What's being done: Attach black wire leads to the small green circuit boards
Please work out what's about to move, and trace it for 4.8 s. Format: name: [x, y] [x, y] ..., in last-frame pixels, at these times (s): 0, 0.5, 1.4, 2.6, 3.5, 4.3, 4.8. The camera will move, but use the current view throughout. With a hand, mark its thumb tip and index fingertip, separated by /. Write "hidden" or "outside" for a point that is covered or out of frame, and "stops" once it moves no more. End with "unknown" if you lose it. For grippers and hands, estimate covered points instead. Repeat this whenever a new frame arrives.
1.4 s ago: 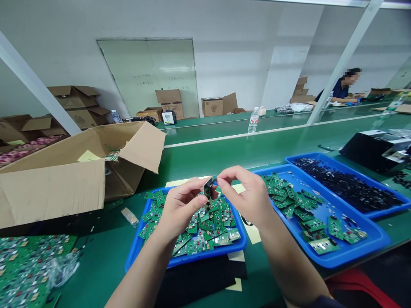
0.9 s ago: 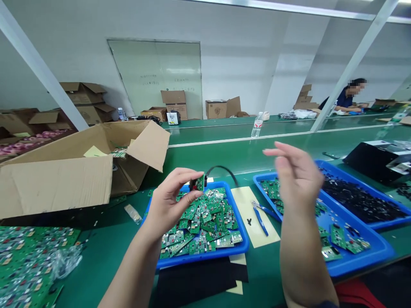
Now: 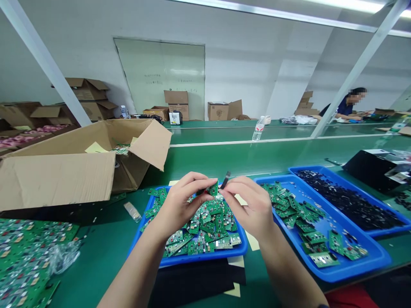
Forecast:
small green circuit board: [211, 190] [201, 182] [205, 189] [205, 186] [206, 200] [213, 197] [214, 192]
thin black strip: [226, 179] [241, 233] [240, 199] [201, 223] [219, 206] [244, 225] [243, 217]
left hand: [211, 195]/[219, 183] [203, 194]/[215, 191] [205, 191]/[215, 191] [202, 189]/[211, 188] [209, 203]/[217, 207] [215, 204]/[221, 192] [212, 197]/[223, 179]
right hand: [224, 190]/[220, 199] [252, 170]/[241, 178] [223, 199]/[229, 212] [206, 211]/[202, 216] [222, 207]/[228, 215] [221, 207]/[227, 217] [221, 200]/[227, 210]

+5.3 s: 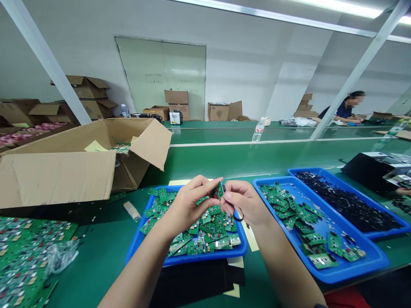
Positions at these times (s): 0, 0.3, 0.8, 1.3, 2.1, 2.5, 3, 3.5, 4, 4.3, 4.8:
small green circuit board: [218, 191] [206, 182] [226, 198] [245, 185] hidden hidden hidden hidden hidden hidden hidden
small green circuit board: hidden hidden hidden hidden [215, 185] [205, 180] [196, 177] [193, 186] [194, 186] [204, 189] [199, 187]
thin black strip: [238, 216] [237, 186] [235, 146] [247, 152] [249, 154] [212, 152] [214, 150] [206, 185] [212, 194] [216, 179] [210, 188]
left hand: [219, 201]/[229, 180] [211, 192]/[213, 169] [230, 199]/[233, 195] [223, 197]/[222, 185] [220, 202]/[217, 172] [213, 196]/[196, 157] [196, 172]/[206, 171] [211, 188]/[207, 189] [213, 191]/[211, 189] [219, 195]/[218, 182] [210, 188]/[214, 200]
right hand: [221, 196]/[226, 206] [229, 183]/[231, 190] [230, 182]/[249, 147] [248, 177]/[256, 150] [246, 169]/[258, 151] [204, 190]/[222, 150] [210, 190]/[229, 149] [218, 195]/[204, 184] [217, 182]/[210, 177] [217, 182]/[210, 182] [217, 180]/[210, 184]

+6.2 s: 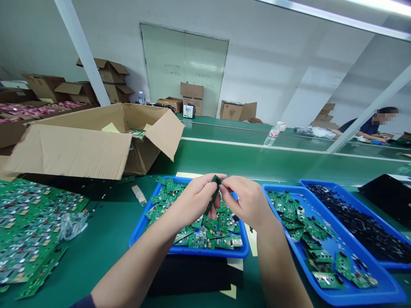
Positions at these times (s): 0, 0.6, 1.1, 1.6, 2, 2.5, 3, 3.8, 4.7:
small green circuit board: [214, 190] [216, 187] [218, 186] [217, 176] [226, 181] [216, 172] [218, 174] [221, 177] [225, 186]
thin black strip: [220, 183] [224, 178] [229, 180] [232, 169] [241, 167] [228, 197] [237, 213] [255, 214] [235, 210]
left hand: [217, 185]/[230, 179] [221, 180]/[220, 196] [223, 179]/[220, 200] [219, 180]/[227, 166] [227, 192]/[237, 168] [216, 178]/[230, 161] [215, 179]/[231, 165] [226, 188]/[227, 171] [232, 192]/[230, 196]
right hand: [223, 187]/[224, 198] [224, 183]/[225, 182] [233, 178]/[224, 178] [260, 176]/[251, 179] [239, 181]/[236, 185] [275, 211]/[258, 214] [230, 187]/[227, 198] [232, 187]/[235, 201] [230, 188]/[231, 191]

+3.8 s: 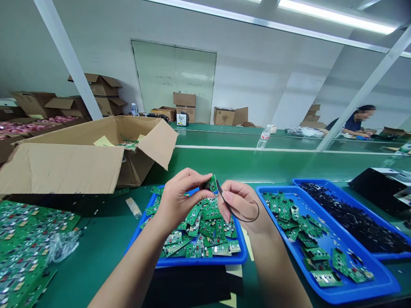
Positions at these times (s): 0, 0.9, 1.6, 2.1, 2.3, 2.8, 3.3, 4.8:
small green circuit board: [210, 184] [214, 193] [221, 196] [216, 191] [209, 184] [208, 184] [214, 192] hidden
thin black strip: [243, 217] [225, 215] [230, 188] [233, 177] [219, 194] [233, 208] [245, 199] hidden
left hand: [216, 195]/[216, 178] [220, 198]/[220, 202] [220, 207]/[227, 197] [218, 200]/[226, 185] [212, 191]/[217, 177] [204, 190]/[217, 183] [213, 200]/[224, 187] [201, 217]/[195, 211]
right hand: [220, 194]/[224, 207] [220, 194]/[222, 197] [241, 175]/[237, 172] [228, 190]/[226, 196] [228, 200]/[222, 199] [215, 196]/[216, 207] [217, 199]/[224, 211] unknown

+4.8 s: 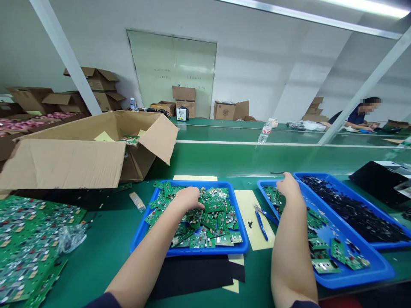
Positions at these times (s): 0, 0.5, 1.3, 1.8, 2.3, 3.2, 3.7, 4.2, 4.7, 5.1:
small green circuit board: hidden [208, 186] [207, 184] [207, 181] [210, 187] [208, 184] [214, 181] [210, 174] [214, 178] [207, 172]
thin black strip: hidden [237, 160] [215, 168] [236, 170] [217, 175] [218, 174] [221, 177] [226, 166] [230, 170] [215, 176]
left hand: [203, 210]/[198, 204] [210, 193]/[211, 186] [217, 176]/[220, 175] [216, 179]/[212, 161] [217, 179]/[222, 175] [213, 169]/[211, 176] [222, 181]/[222, 185] [218, 181]/[219, 164] [219, 185]/[222, 171] [214, 180]/[214, 166]

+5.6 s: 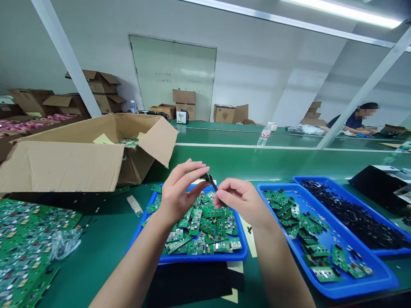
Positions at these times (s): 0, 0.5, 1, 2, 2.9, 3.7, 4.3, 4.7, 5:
small green circuit board: [205, 177] [213, 185] [213, 183] [210, 181] [209, 179] [210, 181] [211, 187] [209, 185] [212, 185]
thin black strip: [214, 185] [216, 186] [215, 178] [218, 172] [215, 183] [216, 187] [217, 194] [218, 191] [221, 190]
left hand: [208, 183]/[212, 172] [216, 195]/[217, 179] [216, 188]/[221, 180] [215, 193]/[217, 178] [207, 184]/[217, 173] [214, 189]/[216, 175] [216, 195]/[215, 184] [210, 192]/[216, 177] [213, 194]/[219, 178]
right hand: [215, 193]/[217, 201] [214, 193]/[221, 203] [220, 179]/[219, 183] [228, 178]/[230, 160] [216, 187]/[215, 190] [215, 184]/[217, 192] [212, 190]/[220, 195] [215, 185]/[220, 192] [218, 186]/[224, 193]

